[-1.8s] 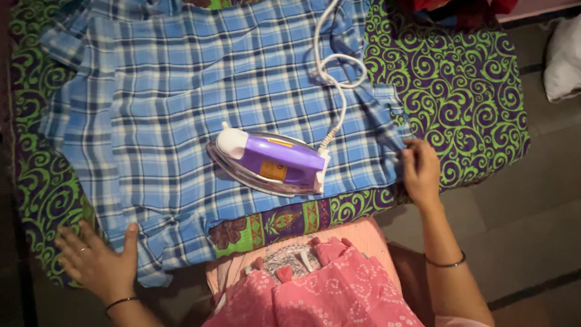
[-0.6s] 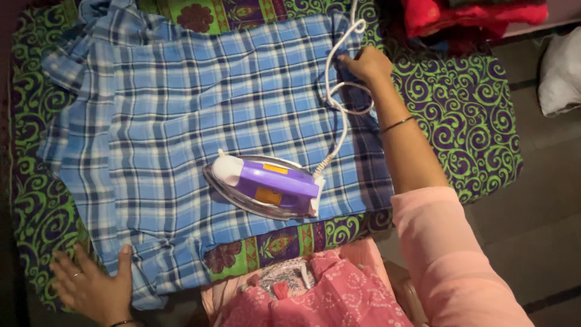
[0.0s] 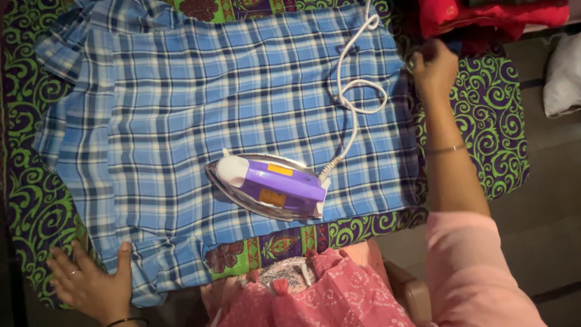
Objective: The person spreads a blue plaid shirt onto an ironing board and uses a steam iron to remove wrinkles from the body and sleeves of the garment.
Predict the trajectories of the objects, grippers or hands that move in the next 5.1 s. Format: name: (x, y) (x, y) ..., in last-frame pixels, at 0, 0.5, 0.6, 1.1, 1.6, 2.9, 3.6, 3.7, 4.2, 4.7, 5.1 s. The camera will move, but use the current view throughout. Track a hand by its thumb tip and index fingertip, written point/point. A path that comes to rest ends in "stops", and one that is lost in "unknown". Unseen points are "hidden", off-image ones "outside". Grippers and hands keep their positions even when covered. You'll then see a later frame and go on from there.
purple and white steam iron: (268, 187) (268, 187) (268, 187) (251, 188) (190, 187) (258, 197) (161, 192) (164, 193) (256, 189) (363, 176) (412, 155)
left hand: (128, 247)/(78, 250) (120, 246)/(70, 245) (99, 241)/(62, 241) (91, 239)/(63, 233) (90, 236)/(63, 233) (165, 259)/(95, 260) (168, 259)/(97, 261) (168, 259)/(98, 260) (164, 259)/(95, 259) (163, 259)/(93, 256) (203, 207)/(144, 191)
right hand: (417, 53)/(423, 50) (421, 133)/(427, 123) (398, 136)/(406, 125) (248, 197)/(262, 171) (183, 194)/(190, 165) (261, 207)/(251, 183) (152, 186)/(146, 175) (155, 188)/(149, 175) (250, 194)/(261, 167) (365, 173)/(381, 154) (415, 145)/(438, 138)

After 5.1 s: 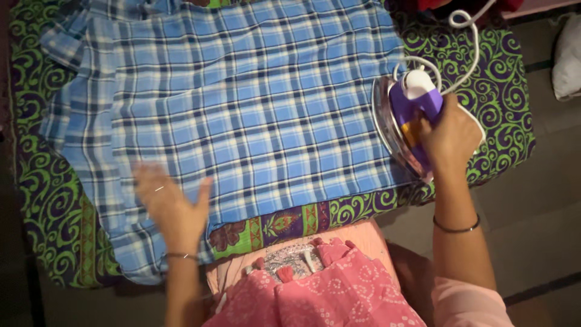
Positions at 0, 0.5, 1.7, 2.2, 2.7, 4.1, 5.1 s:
purple and white steam iron: (417, 125) (409, 73) (369, 121) (350, 102) (330, 88) (218, 48) (191, 8)
blue plaid shirt: (225, 119) (225, 119) (225, 119) (227, 105) (220, 83) (230, 95) (230, 95)
left hand: (209, 181)/(152, 165) (313, 187)/(292, 145) (158, 42)/(158, 29) outside outside (130, 19)/(134, 2) (152, 74)/(119, 57)
right hand: (420, 115)/(443, 105) (416, 56)/(441, 42) (367, 128)/(378, 104) (351, 116)/(363, 90) (332, 102)/(344, 77) (211, 50)/(214, 28) outside

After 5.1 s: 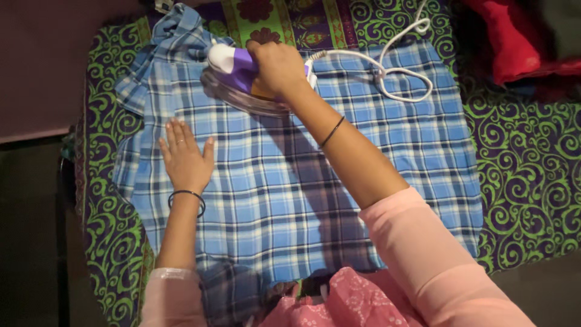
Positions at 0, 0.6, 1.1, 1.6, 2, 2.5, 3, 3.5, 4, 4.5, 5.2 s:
purple and white steam iron: (256, 82) (224, 82) (250, 93) (316, 87) (375, 78) (426, 72) (443, 93) (451, 136) (450, 194) (404, 177) (343, 168)
left hand: (212, 139)/(183, 122) (199, 141)/(176, 124) (197, 141)/(175, 123) (197, 141)/(175, 125) (196, 142)/(175, 125) (196, 142)/(175, 125) (196, 142)/(176, 125) (195, 139)/(176, 122) (196, 135)/(175, 117) (171, 176)/(149, 160) (168, 181)/(142, 166)
right hand: (256, 72)/(255, 57) (222, 64)/(220, 55) (246, 81)/(249, 62) (317, 74)/(324, 58) (381, 66)/(391, 51) (436, 59)/(449, 44) (457, 83)/(460, 64) (462, 129)/(467, 111) (453, 201)/(463, 178) (409, 180)/(422, 160) (344, 168)/(349, 149)

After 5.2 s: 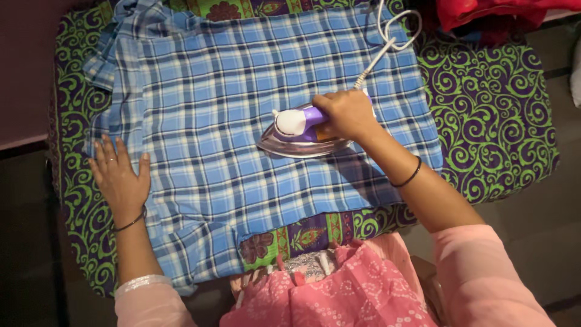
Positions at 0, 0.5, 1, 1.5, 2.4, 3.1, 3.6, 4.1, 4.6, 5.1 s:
purple and white steam iron: (316, 127) (299, 117) (256, 123) (244, 116) (205, 120) (264, 199) (225, 179) (211, 188) (237, 200) (300, 196)
left hand: (145, 155)/(118, 141) (146, 156)/(116, 141) (158, 159)/(114, 143) (157, 162)/(111, 144) (133, 157)/(110, 143) (136, 198)/(95, 193) (146, 238)/(115, 233) (141, 238)/(115, 232) (143, 239)/(116, 233) (140, 238)/(112, 231)
right hand: (317, 127)/(320, 107) (303, 111)/(305, 96) (254, 118)/(251, 100) (240, 113)/(239, 93) (206, 112)/(199, 100) (265, 209)/(259, 186) (224, 179)/(220, 161) (209, 189)/(200, 173) (236, 201)/(231, 182) (305, 208)/(299, 182)

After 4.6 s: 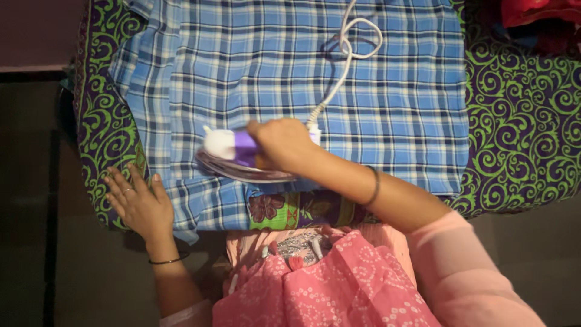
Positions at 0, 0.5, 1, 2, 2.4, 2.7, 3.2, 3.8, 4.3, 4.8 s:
purple and white steam iron: (258, 153) (322, 162) (238, 133) (345, 152) (407, 152) (451, 146) (471, 105) (459, 117) (456, 87) (449, 72)
left hand: (156, 176)/(130, 164) (153, 173)/(126, 161) (154, 173)/(128, 162) (256, 140)/(229, 120) stops
right hand: (257, 153)/(256, 133) (325, 175)/(324, 147) (233, 129)/(235, 116) (340, 147)/(363, 131) (414, 147)/(436, 135) (463, 141)/(488, 128) (483, 92)/(510, 85) (472, 114)/(482, 97) (468, 76)/(488, 66) (461, 61)/(477, 51)

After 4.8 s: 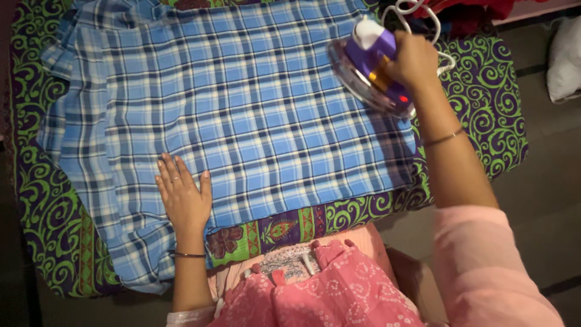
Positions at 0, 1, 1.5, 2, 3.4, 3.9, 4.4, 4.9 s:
purple and white steam iron: (376, 71) (312, 80) (297, 96) (284, 130) (223, 122) (211, 116) (217, 146) (219, 177)
left hand: (205, 172)/(175, 157) (226, 178)/(172, 159) (227, 178)/(172, 160) (226, 178)/(170, 160) (217, 194)/(153, 183) (136, 168)/(110, 148) (108, 160)/(77, 141) (99, 173)/(61, 156)
right hand: (383, 60)/(394, 48) (321, 69)/(325, 58) (303, 87)/(305, 73) (284, 129)/(289, 110) (222, 118)/(220, 100) (211, 109)/(211, 96) (216, 146)/(215, 126) (223, 183)/(216, 165)

